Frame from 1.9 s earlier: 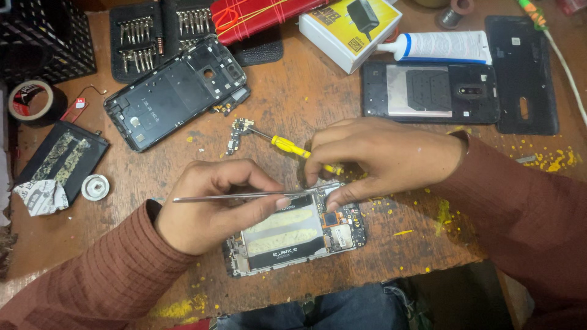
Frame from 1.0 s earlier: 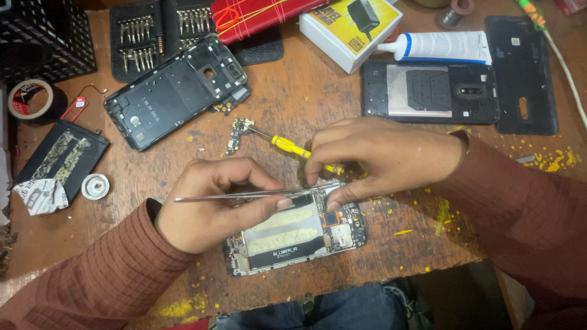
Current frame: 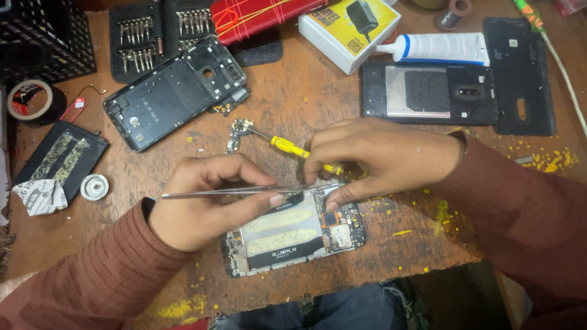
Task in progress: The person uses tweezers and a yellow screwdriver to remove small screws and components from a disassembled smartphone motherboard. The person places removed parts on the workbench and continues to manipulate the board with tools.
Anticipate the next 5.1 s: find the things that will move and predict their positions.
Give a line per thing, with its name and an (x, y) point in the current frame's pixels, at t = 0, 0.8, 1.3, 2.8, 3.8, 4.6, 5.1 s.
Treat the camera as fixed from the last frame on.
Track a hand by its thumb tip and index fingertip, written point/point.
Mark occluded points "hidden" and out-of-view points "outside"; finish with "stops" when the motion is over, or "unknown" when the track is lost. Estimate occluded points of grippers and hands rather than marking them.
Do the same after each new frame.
metal tweezers: (240, 191) (251, 174) hidden hidden hidden hidden hidden
yellow screwdriver: (293, 149) (344, 153) (362, 165) (307, 165) (306, 161) (321, 183) (315, 187)
left hand: (268, 207)/(269, 193) (239, 187)/(265, 163) (343, 200)/(365, 118) (319, 187)/(320, 122) (315, 186)/(318, 124) (314, 199)/(344, 152) (318, 198)/(338, 156)
right hand: (333, 215)/(314, 185) (356, 183)/(334, 154) (373, 182)/(366, 134) (338, 227)/(334, 196) (338, 226)/(332, 197) (339, 223)/(351, 197) (342, 220)/(344, 196)

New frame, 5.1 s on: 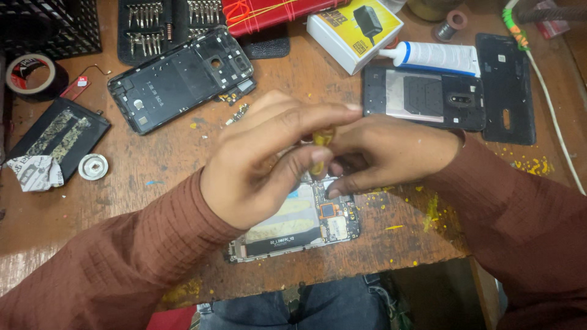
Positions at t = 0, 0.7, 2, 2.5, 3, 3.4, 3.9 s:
yellow screwdriver: (320, 148) (328, 167) (333, 162) (333, 171) (334, 178) (321, 149) (359, 142)
left hand: (324, 156)/(345, 115) (337, 194)/(354, 153) (322, 176)/(354, 147) (330, 180)/(361, 155) (332, 182)/(365, 162) (341, 173)/(351, 123) (213, 95)/(191, 87)
right hand: (337, 195)/(339, 175) (339, 202)/(330, 177) (336, 202)/(327, 176) (338, 198)/(330, 184) (337, 199)/(314, 175) (338, 204)/(336, 178) (327, 165)/(319, 155)

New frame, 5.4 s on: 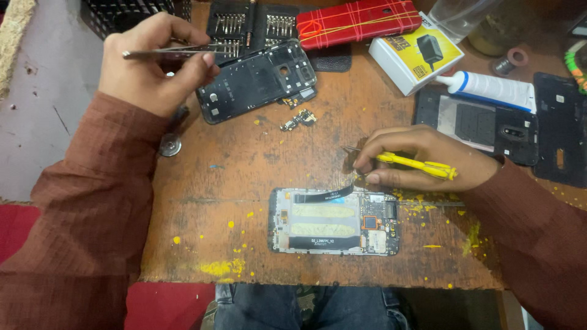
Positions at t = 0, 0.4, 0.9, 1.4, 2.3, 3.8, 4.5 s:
metal tweezers: (174, 53) (170, 50) (181, 53) (186, 54) (184, 53) (196, 52) (274, 115)
yellow screwdriver: (400, 161) (401, 161) (401, 161) (401, 167) (405, 169) (406, 189) (389, 186)
opened smartphone with exposed motherboard: (334, 221) (334, 221) (334, 221) (334, 221) (334, 221) (335, 225) (322, 221)
left hand: (205, 54)/(199, 48) (193, 57)/(192, 52) (203, 59)/(203, 57) (204, 58)/(205, 56) (202, 57)/(204, 57) (208, 45)/(206, 48) (274, 133)/(278, 129)
right hand: (373, 181)/(363, 171) (374, 182)/(364, 172) (373, 181)/(364, 172) (376, 196)/(361, 176) (382, 202)/(359, 181) (412, 245)/(362, 194) (394, 241)/(345, 183)

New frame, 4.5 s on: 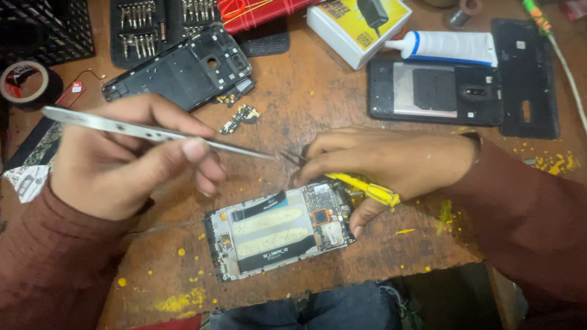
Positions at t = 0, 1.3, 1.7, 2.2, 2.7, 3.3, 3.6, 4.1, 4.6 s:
metal tweezers: (160, 135) (261, 214) stops
yellow screwdriver: (345, 180) (335, 193) stops
left hand: (193, 146)/(200, 140) (272, 236)/(287, 230) stops
right hand: (359, 241)/(297, 185) (361, 266)/(295, 183) stops

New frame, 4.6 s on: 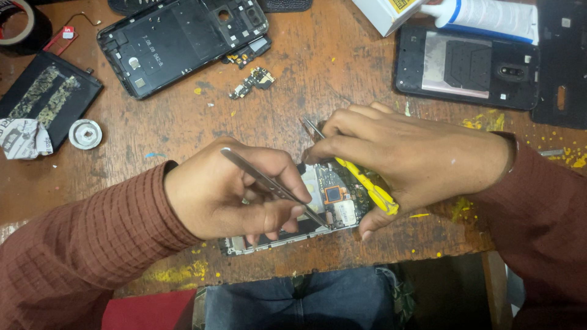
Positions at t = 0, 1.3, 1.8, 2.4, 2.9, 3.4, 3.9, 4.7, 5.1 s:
metal tweezers: (274, 186) (272, 189) (271, 193) (267, 196) (265, 199) (265, 199) (264, 198) (263, 197) (155, 124)
yellow screwdriver: (353, 170) (353, 169) (353, 169) (353, 169) (353, 170) (353, 170) (354, 170) (354, 169) (374, 155)
left hand: (288, 210)/(301, 204) (289, 211)/(300, 207) (282, 218)/(298, 210) (278, 223)/(295, 215) (274, 222)/(293, 219) (275, 227)/(294, 221) (271, 227)/(292, 219) (270, 225)/(291, 219) (225, 119)/(248, 103)
right hand: (375, 249)/(314, 161) (376, 249)/(309, 159) (376, 251)/(313, 160) (376, 251)/(311, 160) (375, 250)/(309, 162) (375, 249)/(310, 161) (378, 249)/(313, 161) (378, 246)/(313, 160) (356, 188)/(317, 143)

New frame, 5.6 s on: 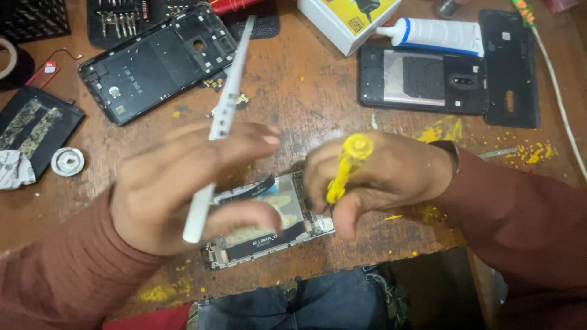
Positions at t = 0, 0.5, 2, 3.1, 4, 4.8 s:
metal tweezers: (221, 124) (274, 142) (297, 152) (348, 212) (261, 132) (253, 110)
yellow screwdriver: (342, 177) (314, 185) (319, 202) (328, 297) (321, 234) (342, 261)
left hand: (283, 226)/(270, 138) (317, 213)/(327, 144) (326, 234)/(343, 175) (345, 291)/(365, 249) (242, 150)/(274, 128) (357, 279)/(372, 248)
right hand: (358, 239)/(327, 205) (335, 219)/(324, 208) (337, 226)/(313, 204) (352, 261)/(309, 240) (330, 265)/(343, 235) (329, 216)/(306, 176)

